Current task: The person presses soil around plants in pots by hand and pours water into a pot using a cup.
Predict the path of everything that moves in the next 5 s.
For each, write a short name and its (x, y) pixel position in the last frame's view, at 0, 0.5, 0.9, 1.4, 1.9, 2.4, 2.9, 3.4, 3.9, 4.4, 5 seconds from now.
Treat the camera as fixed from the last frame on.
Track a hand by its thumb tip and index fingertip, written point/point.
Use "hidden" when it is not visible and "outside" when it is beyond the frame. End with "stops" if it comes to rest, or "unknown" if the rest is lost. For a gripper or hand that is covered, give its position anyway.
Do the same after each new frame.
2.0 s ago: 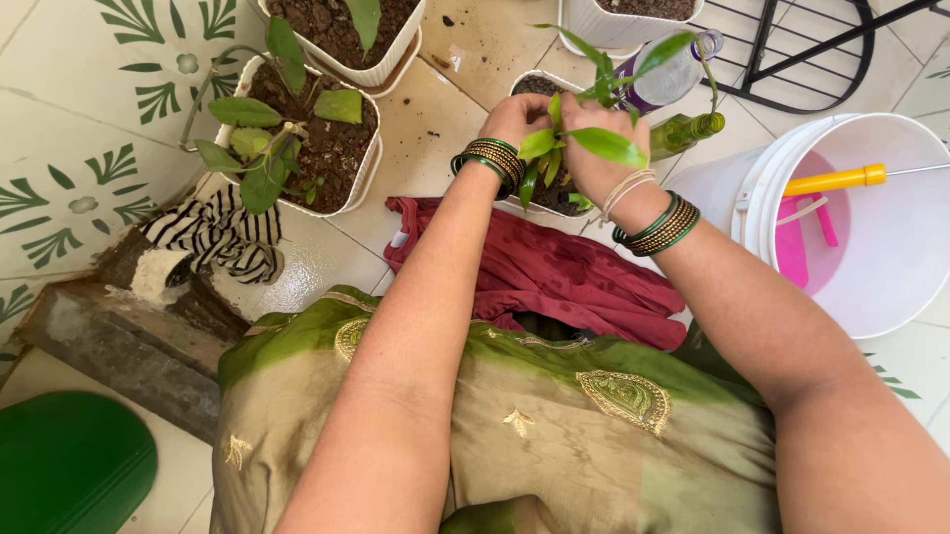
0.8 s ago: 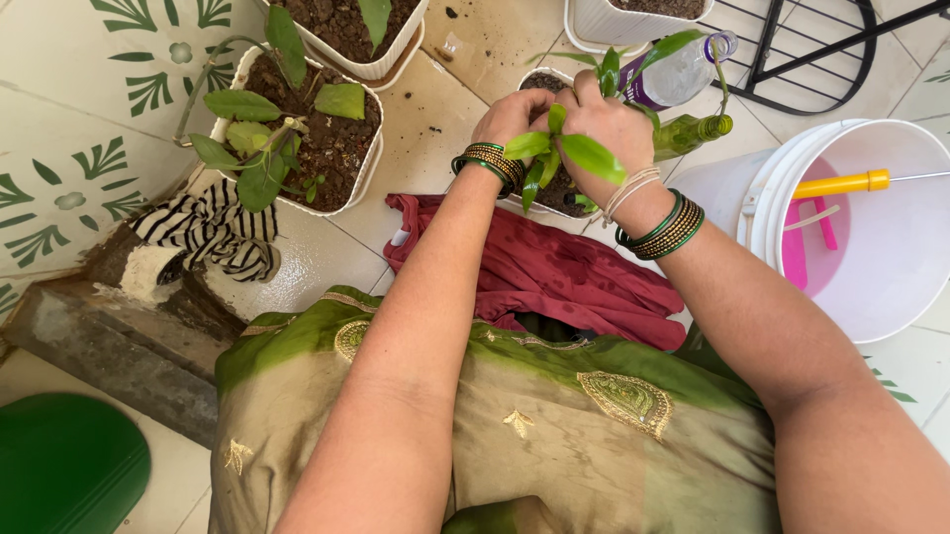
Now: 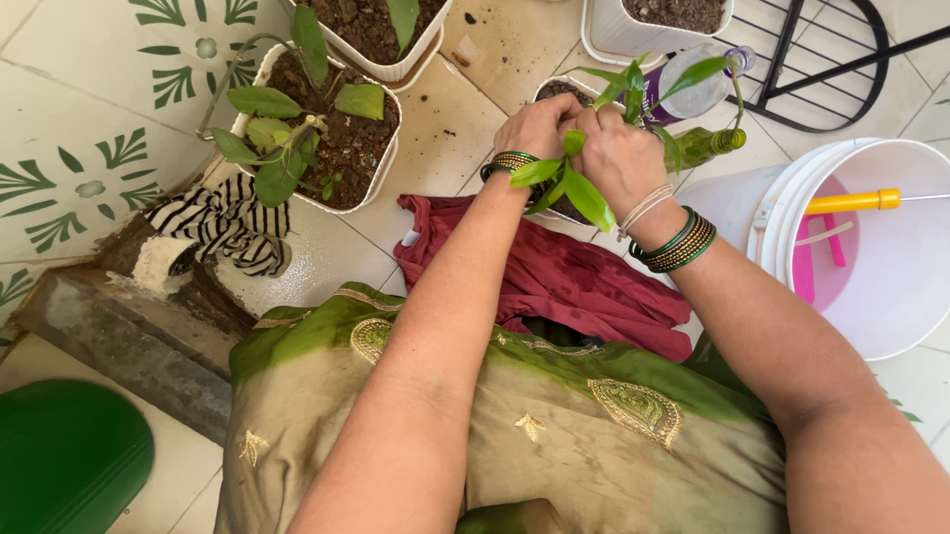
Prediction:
left hand: (579, 122)/(579, 115) (577, 123)/(580, 114) (575, 116)/(573, 108) (539, 122)/(552, 109) (560, 227)/(545, 221) (559, 192)/(548, 186) (562, 185)/(549, 176) (563, 175)/(547, 162) (564, 179)/(561, 163) (560, 178)/(557, 159) (556, 175)/(555, 156)
right hand: (577, 143)/(588, 129) (582, 149)/(586, 126) (602, 165)/(594, 155) (630, 215)/(628, 208) (586, 182)/(592, 178) (585, 205)/(587, 194) (591, 211)/(589, 203) (581, 207)/(590, 185) (583, 183)/(575, 171) (580, 175)/(575, 170) (569, 175)/(578, 171)

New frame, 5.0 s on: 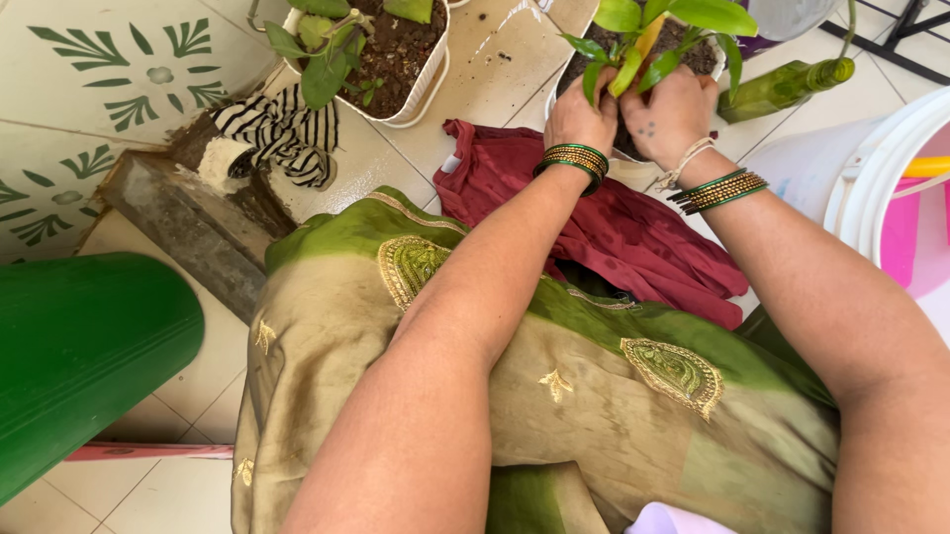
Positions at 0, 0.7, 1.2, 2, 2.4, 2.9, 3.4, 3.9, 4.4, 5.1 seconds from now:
left hand: (613, 92)/(614, 70) (612, 105)/(612, 71) (619, 60)/(586, 56) (611, 19)/outside (610, 34)/(622, 28) (610, 21)/(622, 4) (614, 24)/(624, 4) (611, 22)/(619, 5) (618, 25)/(629, 6) (607, 38)/(626, 13)
right hand: (627, 92)/(638, 90) (648, 108)/(658, 105) (646, 120)/(633, 122) outside outside outside (642, 39)/(648, 23) (640, 34)/(643, 29) (649, 53)/(650, 43) (653, 38)/(652, 30)

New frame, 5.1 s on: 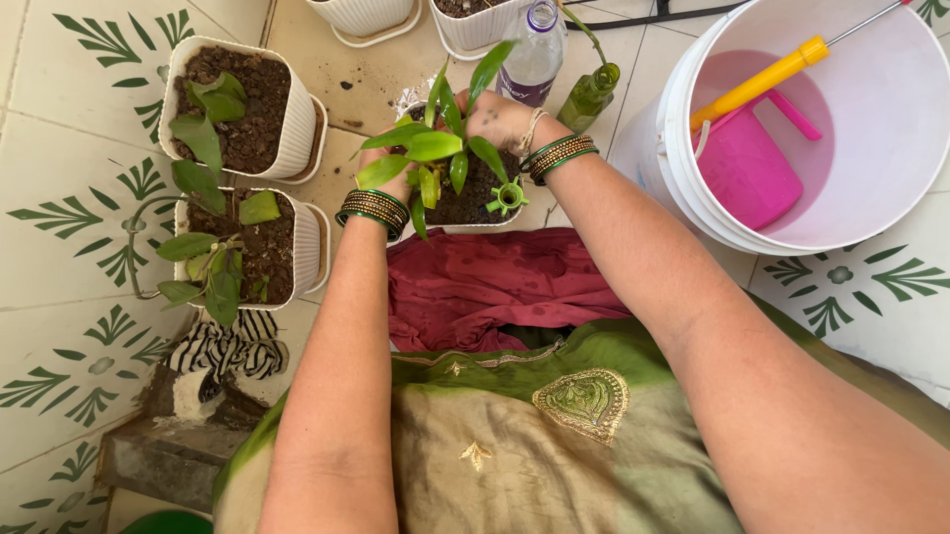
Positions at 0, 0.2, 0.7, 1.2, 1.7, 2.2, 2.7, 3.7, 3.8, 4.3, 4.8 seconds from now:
right hand: (449, 140)/(446, 133) (459, 139)/(444, 128) (472, 126)/(471, 126) (454, 122)/(449, 125) (425, 125)/(433, 127) (452, 125)/(446, 130) (462, 144)/(459, 139) (440, 137)/(445, 129) stops

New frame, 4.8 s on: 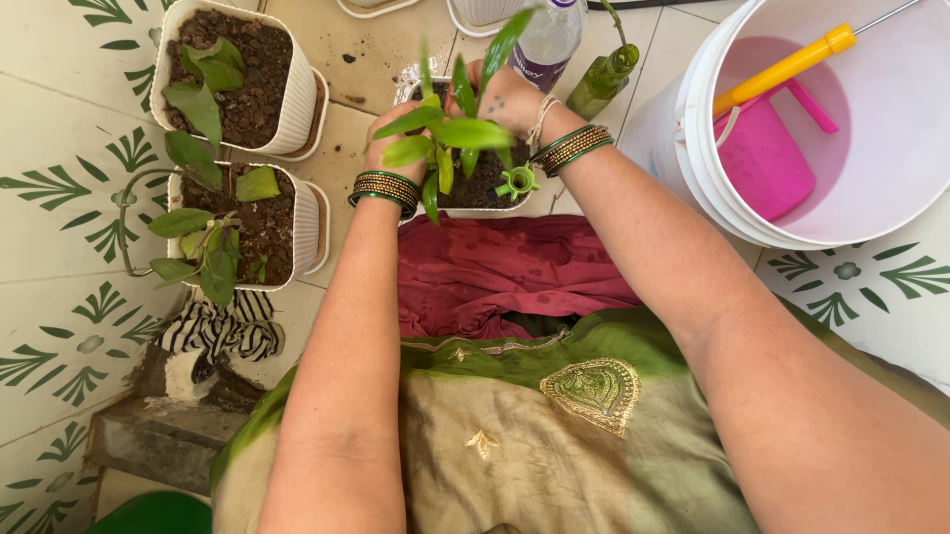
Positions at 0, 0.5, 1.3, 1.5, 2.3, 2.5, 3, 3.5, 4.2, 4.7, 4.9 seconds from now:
left hand: (439, 126)/(436, 111) (424, 126)/(435, 112) (431, 117)/(431, 109) (431, 117)/(430, 111) (421, 129)/(421, 112) (423, 127)/(424, 115) (428, 130)/(433, 121) (426, 128)/(437, 119) (421, 121)/(433, 109) (406, 148)/(407, 135) (409, 199)/(412, 186)
right hand: (451, 115)/(457, 107) (453, 107)/(464, 95) (457, 69)/(460, 73) (465, 74)/(467, 75) (483, 81)/(475, 74) (474, 107)/(466, 103) (459, 119)/(457, 107) (457, 113)/(459, 107) (475, 91)/(481, 96) (528, 139)/(517, 138) (532, 163)/(512, 154)

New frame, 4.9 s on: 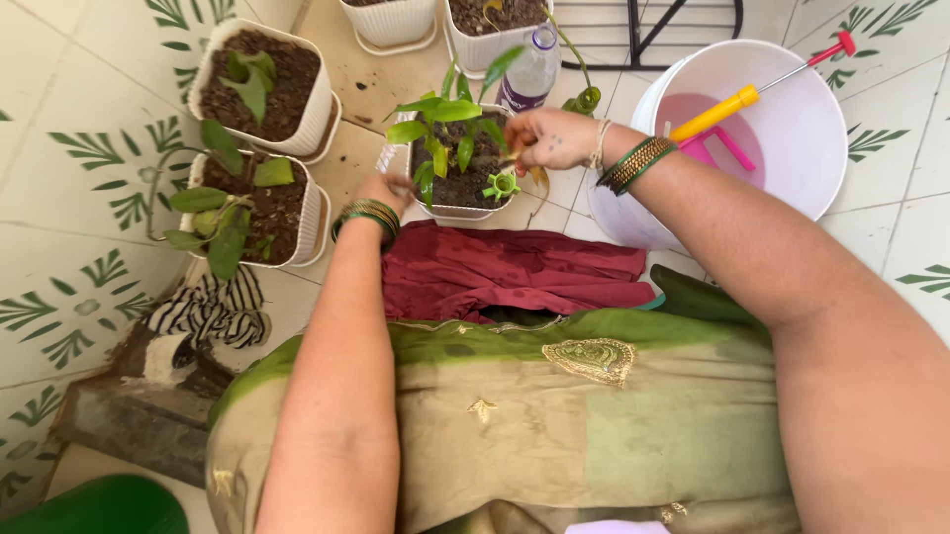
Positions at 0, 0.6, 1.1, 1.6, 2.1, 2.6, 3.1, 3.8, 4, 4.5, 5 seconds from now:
left hand: (411, 198)/(415, 188) (439, 170)/(435, 171) (440, 159)/(437, 160) (442, 158)/(441, 160) (449, 175)/(442, 168) (443, 181)/(442, 175) (450, 182)/(450, 182) (462, 154)/(464, 161) (461, 156)/(459, 157) (463, 159)/(466, 164) (463, 162)/(467, 161)
right hand: (520, 166)/(505, 158) (462, 187)/(474, 194) (461, 159)/(456, 136) (459, 148)/(455, 143) (466, 145)/(455, 141) (470, 155)/(469, 150) (466, 158)/(474, 146) (474, 162)/(477, 156) (476, 169)/(475, 167) (480, 166)/(478, 161) (472, 171)/(470, 170)

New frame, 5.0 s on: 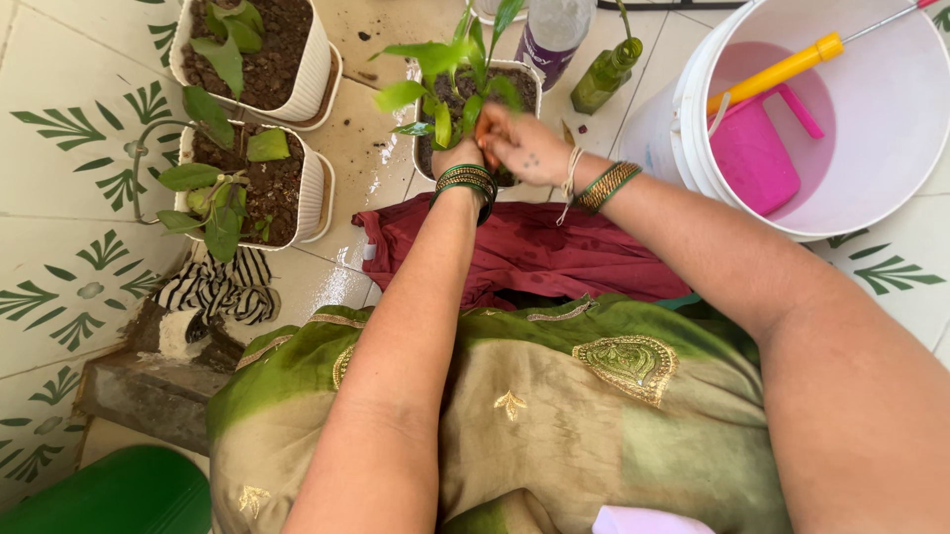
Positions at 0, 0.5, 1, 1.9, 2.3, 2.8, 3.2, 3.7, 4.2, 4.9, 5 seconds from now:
pink plastic mug: (756, 156) (756, 156) (756, 156) (753, 161) (763, 138) (801, 110) (766, 104) (519, 100) (520, 107) (500, 112) (498, 111)
left hand: (475, 129)/(479, 127) (515, 120)/(508, 135) (570, 139)/(568, 139) (583, 127)/(582, 119) (588, 135)/(578, 124) (514, 213)/(475, 186) (487, 143)/(397, 58) (482, 69)/(472, 38) (479, 54)/(486, 41) (475, 55)/(468, 47) (473, 57)/(470, 55)
right hand: (488, 145)/(485, 143) (551, 95)/(550, 103) (643, 90)/(642, 46) (729, 116)/(721, 105) (748, 95)/(754, 74) (796, 78)/(827, 48) (796, 49)/(856, 1) (518, 134)/(572, 67) (492, 133)/(549, 57) (478, 132)/(529, 44) (472, 132)/(529, 42)

